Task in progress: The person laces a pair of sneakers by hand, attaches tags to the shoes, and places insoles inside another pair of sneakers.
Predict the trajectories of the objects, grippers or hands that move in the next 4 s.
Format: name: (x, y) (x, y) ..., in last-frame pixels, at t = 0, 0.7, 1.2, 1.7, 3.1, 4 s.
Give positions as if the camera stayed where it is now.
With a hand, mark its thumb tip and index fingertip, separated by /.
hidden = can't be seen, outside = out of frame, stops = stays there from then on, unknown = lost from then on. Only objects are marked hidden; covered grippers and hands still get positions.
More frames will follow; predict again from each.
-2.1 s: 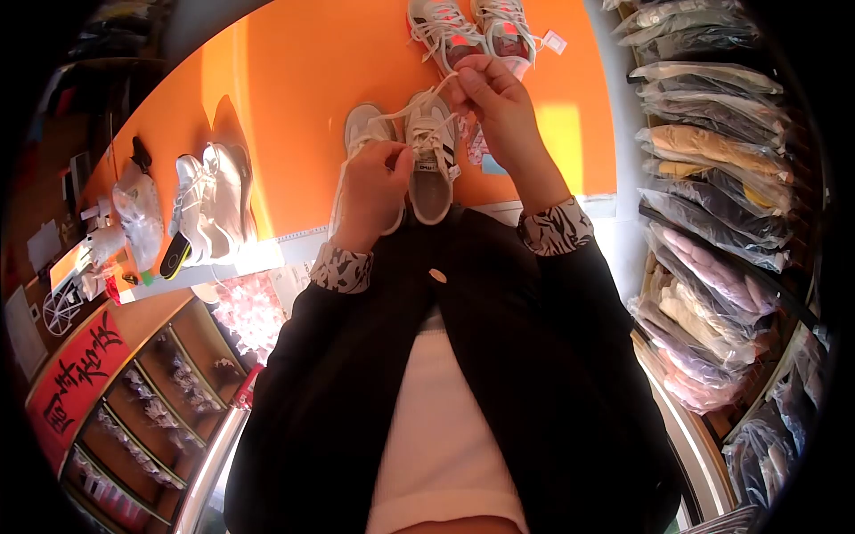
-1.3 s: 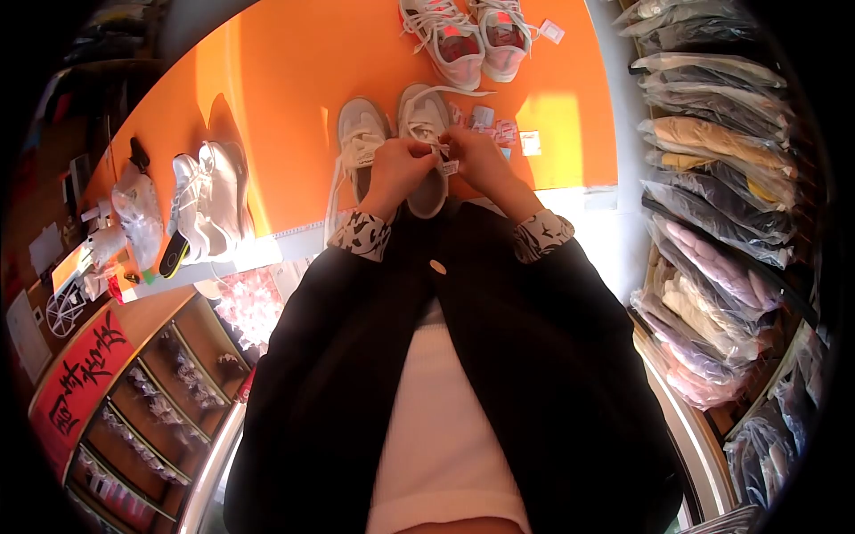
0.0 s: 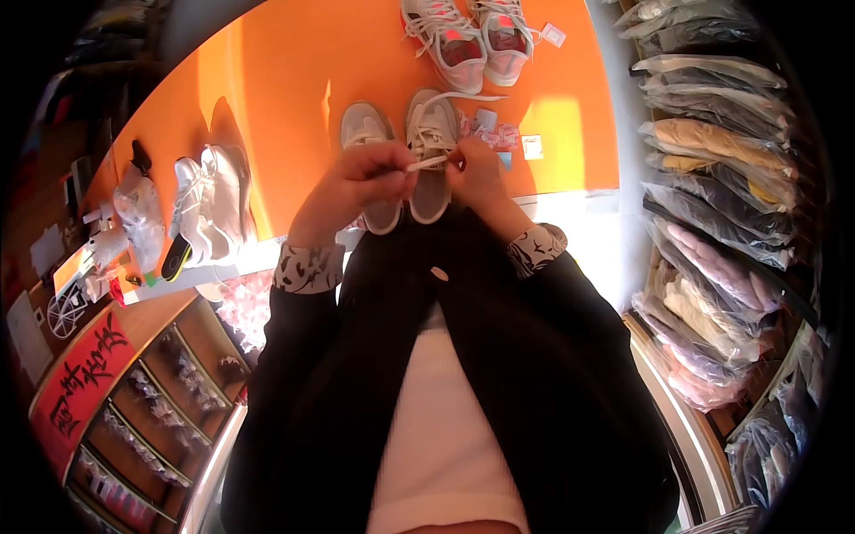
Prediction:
white shoelace: (427, 154) (414, 140) (418, 141) (419, 138) (443, 149) (434, 149)
left hand: (408, 179)/(406, 183) (391, 158)/(389, 153) (401, 163)/(395, 164) (413, 168)/(413, 165) (399, 156)/(400, 170) (435, 174)/(428, 171)
right hand: (447, 164)/(455, 160) (442, 165)/(446, 159) (423, 173)/(427, 166) (419, 171)/(421, 166) (556, 120)/(546, 148) (444, 160)/(446, 164)

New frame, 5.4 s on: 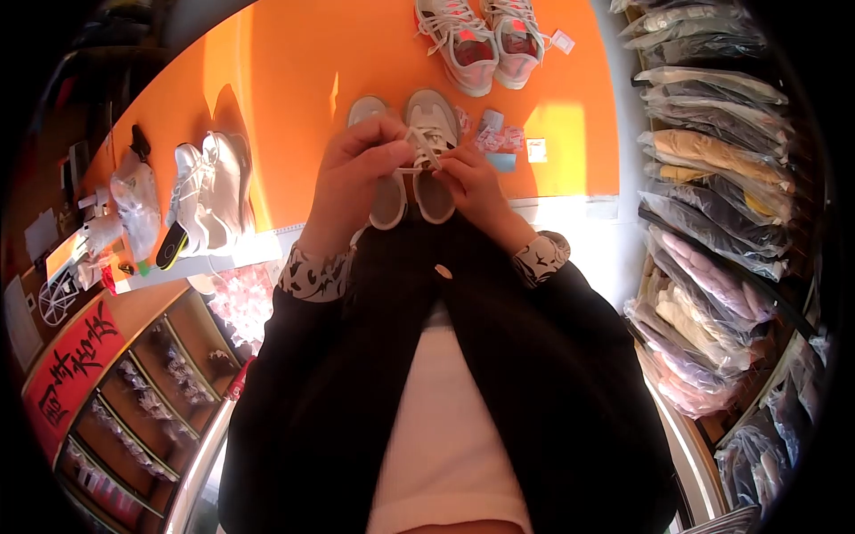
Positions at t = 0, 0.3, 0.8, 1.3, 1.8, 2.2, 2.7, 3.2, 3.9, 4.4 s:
white sneaker with black stripes: (432, 155) (435, 171) (432, 160) (431, 157) (432, 157) (432, 157) (431, 148) (428, 149) (424, 132) (424, 132)
white sneaker with black stripes: (379, 174) (379, 174) (379, 174) (379, 174) (379, 174) (379, 174) (379, 174) (379, 174) (363, 169) (341, 178)
white shoelace: (423, 151) (420, 139) (437, 124) (425, 133) (425, 152) (428, 158) (412, 149) (399, 153) (357, 169) (328, 181)
left hand: (401, 139)/(405, 152) (427, 38)/(455, 53) (435, 147)/(432, 133) (427, 141)/(422, 139) (419, 148)/(419, 152) (385, 153)/(393, 151) (431, 153)/(432, 164) (438, 173)/(434, 180) (367, 182)/(350, 158) (351, 179)/(356, 172)
right hand: (437, 170)/(440, 165) (428, 140)/(422, 153) (442, 131)/(453, 91) (440, 149)/(447, 112) (487, 115)/(473, 132) (490, 151)/(494, 147) (439, 162)/(431, 153) (441, 165)/(434, 161) (400, 172)/(398, 141) (377, 179)/(367, 169)

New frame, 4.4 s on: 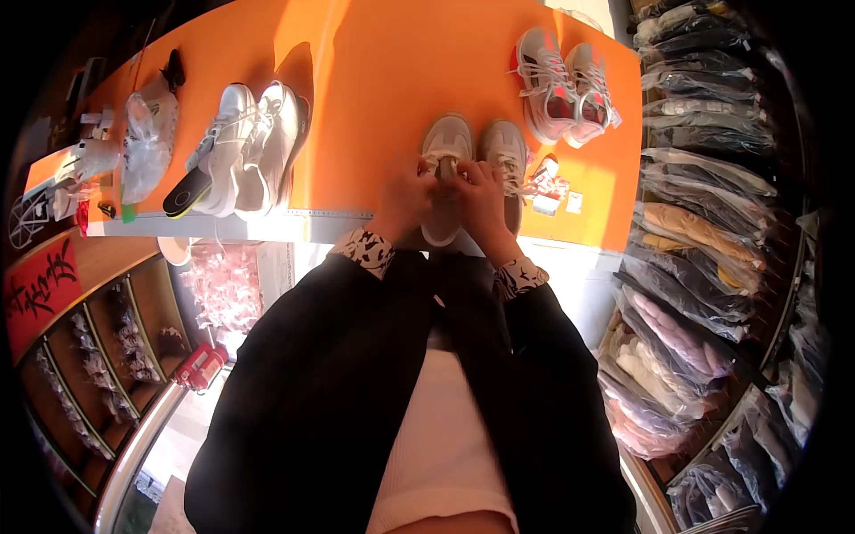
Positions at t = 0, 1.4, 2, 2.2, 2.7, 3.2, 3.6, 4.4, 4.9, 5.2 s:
white sneaker with black stripes: (444, 179) (462, 188) (456, 189) (456, 189) (456, 189) (456, 189) (448, 181) (448, 181) (455, 189) (455, 189)
white shoelace: (442, 162) (477, 126) (510, 62) (541, 77) (452, 174) (410, 60) (439, 134) (434, 129) (479, 142) (506, 122)
left hand: (427, 183)/(437, 178) (510, 112)/(493, 143) (503, 11)/outside (535, 47)/outside unknown
right hand: (457, 191)/(451, 179) (450, 150)/(453, 142) (480, 126)/(478, 118) (526, 61)/(522, 50) (674, 77)/(640, 67) (361, 250)/(322, 190) (469, 163)/(473, 154) (464, 171)/(465, 163) (497, 139)/(484, 139) (534, 127)/(507, 123)

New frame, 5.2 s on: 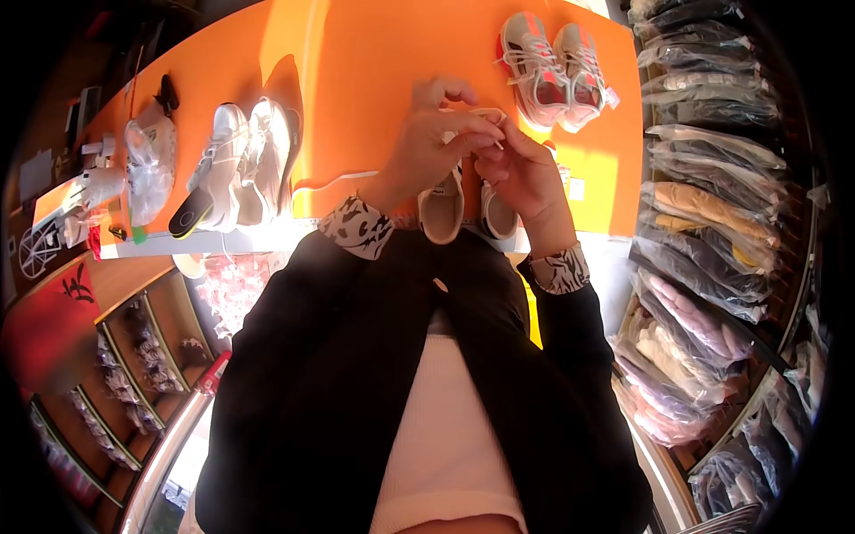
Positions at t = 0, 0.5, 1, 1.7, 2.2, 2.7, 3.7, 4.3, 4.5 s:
white sneaker with black stripes: (441, 190) (443, 178) (442, 179) (441, 179) (441, 174) (440, 177) (444, 177) (434, 166) (434, 164)
white shoelace: (478, 117) (450, 123) (449, 129) (449, 130) (437, 141) (463, 190) (482, 186) (407, 133) (376, 124)
left hand: (488, 139)/(496, 132) (445, 168)/(442, 164) (444, 165)/(443, 163) (447, 166)/(444, 159) (444, 184)/(442, 180) (353, 323)/(345, 322) (202, 85)/(251, 78) (169, 81)/(188, 74) (153, 88)/(167, 75)
right hand: (514, 118)/(486, 116) (502, 127)/(502, 122) (466, 157)/(468, 149) (459, 152)/(465, 145) (454, 165)/(460, 159) (447, 160)/(456, 155) (394, 152)/(400, 144) (388, 156)/(392, 149) (384, 162)/(387, 156)

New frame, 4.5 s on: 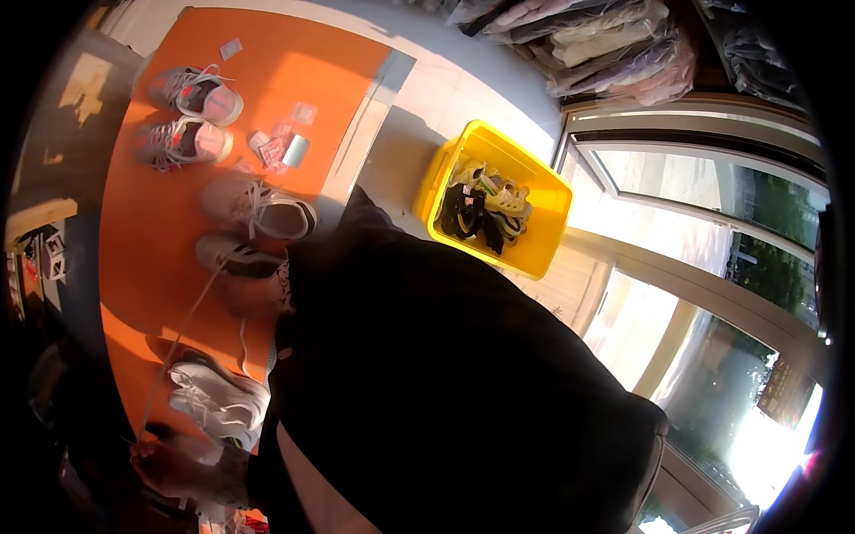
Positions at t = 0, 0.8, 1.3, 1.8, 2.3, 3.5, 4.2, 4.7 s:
white sneaker with black stripes: (240, 259) (224, 287) (224, 287) (232, 278) (230, 280) (230, 278) (221, 284) (219, 283)
white shoelace: (195, 304) (169, 331) (210, 286) (219, 275) (218, 279) (173, 323) (221, 269) (214, 268)
left hand: (135, 462)/(130, 451) (174, 459)/(171, 450) (199, 319)/(199, 316) (222, 286)/(222, 286) (230, 287)/(220, 283) (152, 351)/(150, 344) (224, 285)/(220, 285) (216, 277)/(215, 273)
right hand: (228, 304)/(224, 299) (133, 194)/(139, 191) (226, 263)/(222, 258) (236, 275)/(230, 273) (229, 270)/(223, 270) (241, 276)/(238, 273) (237, 290)/(232, 290) (233, 284)/(232, 284)

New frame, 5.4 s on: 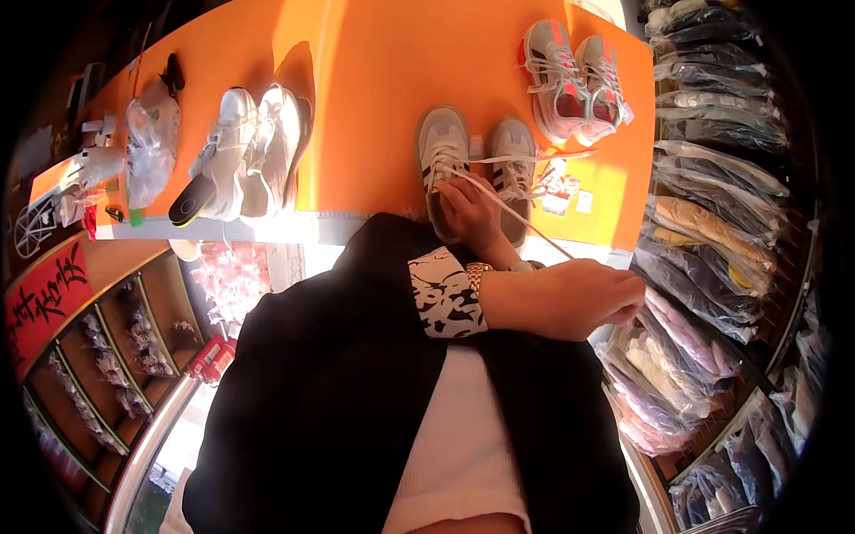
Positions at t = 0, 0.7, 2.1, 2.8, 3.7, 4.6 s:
white shoelace: (468, 178) (450, 153) (469, 148) (459, 152) (467, 169) (448, 161)
left hand: (609, 320)/(621, 306) (451, 186)/(456, 178) (458, 164)/(455, 163) (424, 142)/(428, 148) (465, 179)/(459, 164) (450, 191)/(451, 187)
right hand: (446, 194)/(443, 185) (464, 153)/(466, 146) (471, 156)/(474, 160) (473, 168)/(474, 172) (641, 145)/(621, 148) (463, 164)/(467, 164)

